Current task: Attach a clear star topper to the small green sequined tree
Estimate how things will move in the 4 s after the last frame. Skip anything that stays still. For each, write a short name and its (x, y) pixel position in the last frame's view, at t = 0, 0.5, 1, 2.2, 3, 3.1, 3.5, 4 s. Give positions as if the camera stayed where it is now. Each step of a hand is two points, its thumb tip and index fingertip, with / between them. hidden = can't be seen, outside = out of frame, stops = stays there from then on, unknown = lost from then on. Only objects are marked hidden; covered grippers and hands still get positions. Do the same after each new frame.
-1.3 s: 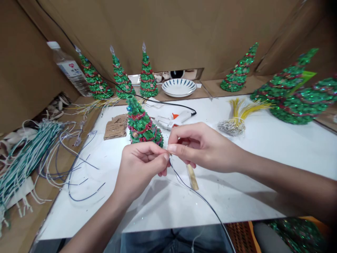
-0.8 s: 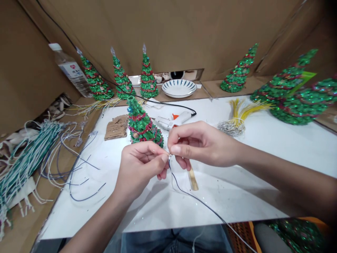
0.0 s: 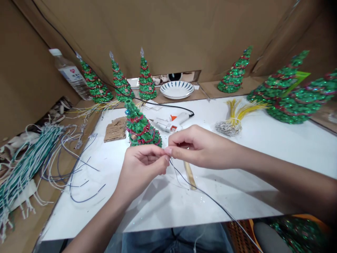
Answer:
blue and white LED wire: (199, 190) (202, 189) (200, 189) (189, 188) (175, 189) (174, 189) (160, 189) (160, 190)
left hand: (171, 157)/(170, 159) (169, 163)/(171, 169) (167, 163)/(169, 165) (171, 156)/(173, 158) (167, 166)/(171, 167) (165, 165)/(169, 166) (171, 155)/(168, 166) (178, 167)/(174, 167)
right hand: (167, 154)/(181, 161) (170, 161)/(187, 165) (168, 168)/(184, 168) (174, 157)/(182, 159) (176, 165)/(180, 168) (177, 165)/(182, 168) (183, 165)/(188, 166) (181, 168)/(189, 169)

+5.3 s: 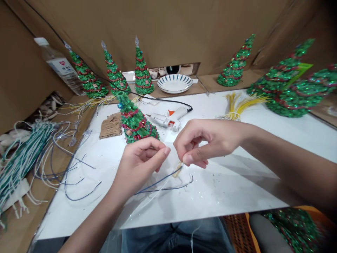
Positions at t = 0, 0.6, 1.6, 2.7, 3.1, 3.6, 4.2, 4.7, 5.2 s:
blue and white LED wire: (146, 190) (156, 206) (157, 207) (154, 212) (152, 214) (156, 209) (146, 215) (148, 215) (151, 216)
left hand: (171, 150)/(167, 152) (177, 164)/(173, 162) (177, 163)/(169, 158) (180, 163)/(170, 161) (176, 154)/(169, 156) (179, 155)/(176, 156) (169, 153)/(172, 152) (166, 151)/(170, 153) (163, 149)/(166, 148)
right hand: (184, 164)/(194, 166) (177, 162)/(191, 164) (176, 155)/(181, 158) (175, 156)/(182, 159) (181, 153)/(192, 156) (171, 149)/(186, 153) (167, 149)/(183, 152) (167, 145)/(183, 153) (166, 144)/(182, 153)

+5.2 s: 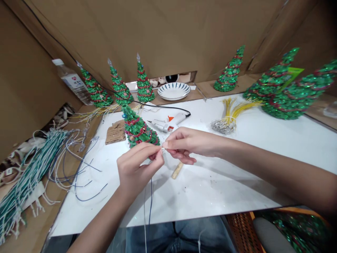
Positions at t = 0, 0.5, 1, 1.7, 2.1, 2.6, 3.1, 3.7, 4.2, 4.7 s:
blue and white LED wire: (151, 209) (152, 210) (141, 209) (144, 208) (144, 210) (139, 211) (137, 211) stops
right hand: (164, 147)/(178, 155) (165, 144)/(177, 151) (165, 144)/(176, 153) (161, 146)/(172, 154) (161, 145)/(172, 153) (163, 144)/(177, 152) (162, 143)/(172, 153) (161, 143)/(173, 153) (158, 144)/(170, 153) (160, 146)/(173, 153)

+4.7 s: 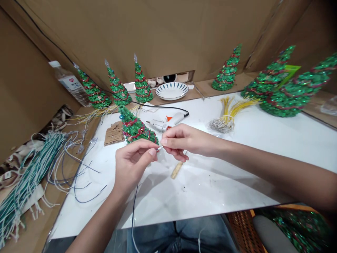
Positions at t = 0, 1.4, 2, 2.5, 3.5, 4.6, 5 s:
blue and white LED wire: (133, 213) (132, 208) (134, 210) (132, 215) (131, 208) (155, 170) (160, 171)
clear star topper: hidden hidden hidden hidden (193, 145) (185, 157) (185, 161)
left hand: (156, 150)/(159, 148) (158, 148)/(157, 159) (168, 149)/(167, 154) (175, 152)/(172, 157) (176, 151)/(175, 157) (176, 163)/(176, 171) (179, 165)/(176, 175)
right hand: (157, 146)/(171, 153) (171, 150)/(188, 153) (191, 134)/(192, 135) (220, 135)/(218, 139) (197, 140)/(188, 145) (189, 153)/(185, 156) (186, 157)/(187, 157)

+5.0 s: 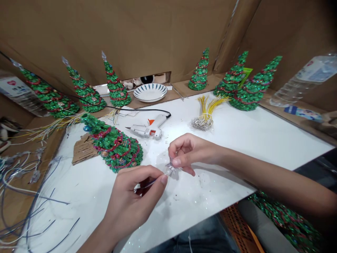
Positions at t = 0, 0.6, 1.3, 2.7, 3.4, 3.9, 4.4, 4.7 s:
blue and white LED wire: (146, 186) (145, 184) (124, 233) (112, 252) (110, 252) (119, 227) stops
clear star topper: (173, 169) (172, 165) (179, 145) (142, 161) (145, 160) (137, 152) (139, 153) (139, 154)
white hot glue gun: (149, 129) (149, 129) (149, 129) (149, 128) (156, 111) (200, 113) (201, 136) (198, 138)
left hand: (167, 175)/(165, 187) (166, 172)/(166, 181) (157, 163)/(157, 171) (152, 167)/(144, 155) (154, 166)/(147, 153) (144, 156)/(135, 145) (146, 157)/(140, 148) (144, 160)/(139, 147)
right hand: (173, 165)/(174, 164) (172, 162)/(176, 160) (181, 140)/(184, 143) (160, 128)/(149, 126) (170, 114)/(161, 111) (184, 127)/(193, 125) (186, 142)/(189, 136) (189, 141)/(188, 135)

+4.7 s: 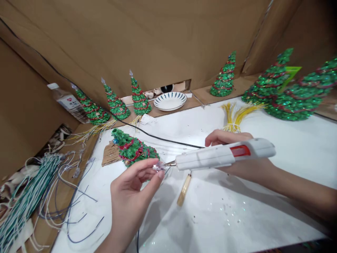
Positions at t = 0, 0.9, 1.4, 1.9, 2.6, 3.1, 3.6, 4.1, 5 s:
clear star topper: (157, 167) (157, 169) (157, 169) (157, 169) (157, 169) (156, 167) (162, 168) (152, 167) (149, 164)
white hot glue gun: (222, 155) (217, 147) (218, 147) (218, 147) (219, 146) (220, 140) (221, 134) (222, 128) (176, 135)

